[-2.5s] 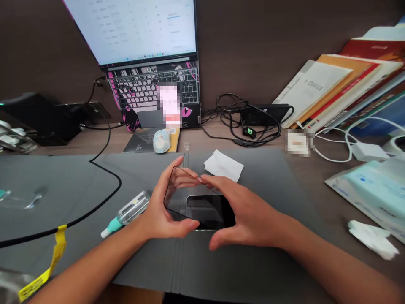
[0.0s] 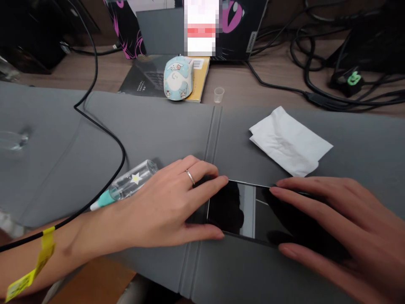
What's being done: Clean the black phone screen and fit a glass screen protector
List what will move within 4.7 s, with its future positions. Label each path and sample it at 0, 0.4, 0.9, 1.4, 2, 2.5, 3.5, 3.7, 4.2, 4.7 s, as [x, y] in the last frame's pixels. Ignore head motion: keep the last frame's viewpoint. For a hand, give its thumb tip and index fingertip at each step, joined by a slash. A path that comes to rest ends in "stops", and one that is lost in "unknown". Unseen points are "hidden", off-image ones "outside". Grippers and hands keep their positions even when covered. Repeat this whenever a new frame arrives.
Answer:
clear glass screen protector with black rim: [259, 212] [261, 216] [263, 220] [261, 220] [260, 216] [265, 214] stops
left hand: [223, 230]/[227, 178] [212, 224]/[227, 181] [209, 223]/[229, 184] [211, 228]/[228, 183] [213, 221]/[228, 181] [220, 226]/[227, 179] [216, 224]/[228, 181] stops

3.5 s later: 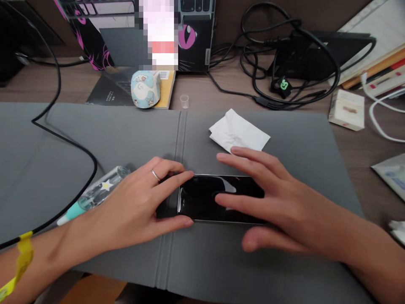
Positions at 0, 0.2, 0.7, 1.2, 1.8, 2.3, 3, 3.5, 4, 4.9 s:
folded white tissue: [239, 133] [239, 133] [239, 133] [239, 133] [239, 133] [234, 134] [229, 173] [213, 197] [210, 194] [209, 197]
left hand: [186, 214]/[193, 174] [186, 215]/[193, 174] [186, 215]/[194, 175] [186, 215]/[193, 175] [186, 215]/[193, 175] [188, 215]/[192, 176] [190, 216]/[191, 168] [190, 225]/[195, 169] [188, 216]/[196, 173] [187, 218]/[197, 173]
right hand: [240, 233]/[223, 196] [243, 246]/[232, 206] [252, 255]/[239, 202] [262, 268]/[230, 196] [234, 269]/[213, 200] [244, 177]/[231, 162] [259, 218]/[237, 189] [228, 228]/[227, 243] [205, 199]/[203, 212] [213, 203]/[206, 216]

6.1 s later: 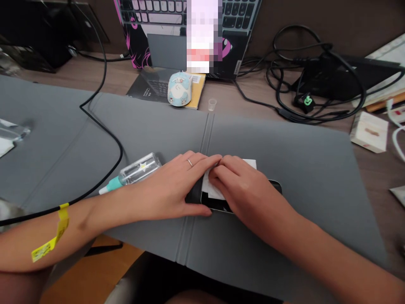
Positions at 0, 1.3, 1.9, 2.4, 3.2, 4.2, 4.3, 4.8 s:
folded white tissue: [225, 177] [238, 201] [231, 181] [245, 182] [265, 209] [286, 234] [286, 229] [251, 209]
left hand: [209, 208]/[227, 159] [213, 227]/[226, 159] [211, 207]/[212, 173] [212, 208]/[213, 174] [212, 208]/[213, 175] [216, 211]/[222, 176] [215, 208]/[222, 176] [211, 202]/[223, 175]
right hand: [219, 181]/[209, 186] [235, 196]/[240, 207] [227, 178]/[229, 188] [239, 176]/[243, 187] [263, 204]/[263, 216] [215, 274]/[250, 204] [204, 283]/[247, 202] [177, 256]/[221, 186]

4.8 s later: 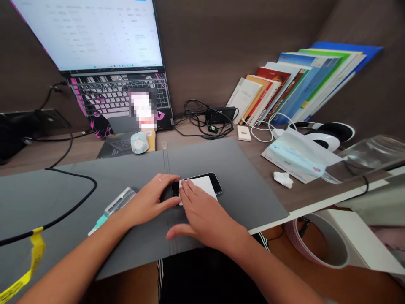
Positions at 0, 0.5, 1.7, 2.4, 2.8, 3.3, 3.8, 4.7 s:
folded white tissue: [199, 188] [222, 195] [208, 187] [218, 186] [228, 198] [225, 186] [225, 183] [223, 182]
left hand: [178, 197]/[180, 179] [179, 200]/[181, 180] [180, 202]/[182, 180] [180, 209]/[180, 172] [179, 204]/[180, 176] stops
right hand: [167, 238]/[182, 186] [190, 237]/[204, 190] [180, 218]/[190, 183] [202, 205]/[202, 183] [210, 218]/[207, 193] [209, 201]/[210, 185] [209, 193]/[208, 181] [207, 194]/[207, 182]

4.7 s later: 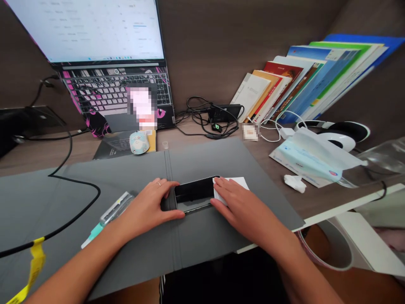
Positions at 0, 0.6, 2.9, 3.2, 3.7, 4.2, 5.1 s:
folded white tissue: [231, 187] [201, 190] [192, 200] [193, 203] [198, 196] [215, 197] [192, 194]
left hand: [184, 210]/[180, 188] [184, 215]/[179, 186] [180, 202]/[185, 194] [172, 196]/[178, 198] [165, 193]/[172, 190] stops
right hand: [213, 200]/[213, 187] [175, 208]/[180, 193] unknown

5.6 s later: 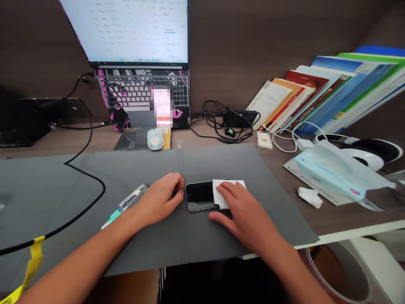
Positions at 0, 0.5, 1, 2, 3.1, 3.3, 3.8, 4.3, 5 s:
folded white tissue: [228, 192] [217, 192] [236, 200] [231, 206] [250, 208] [242, 193] [243, 193] [241, 194] [209, 192]
left hand: [180, 190]/[179, 192] [186, 191]/[182, 192] [194, 210]/[191, 188] [194, 210]/[195, 185] [193, 209]/[194, 185] [193, 209]/[194, 185] [193, 209]/[194, 185] [193, 210]/[194, 185] [194, 210]/[196, 182]
right hand: [211, 212]/[213, 191] [196, 214]/[202, 195] [217, 222]/[221, 198] [212, 231]/[216, 202] [233, 222]/[233, 202] [227, 209]/[229, 192] [229, 207]/[230, 191] [228, 205]/[230, 196] [199, 203]/[203, 197]

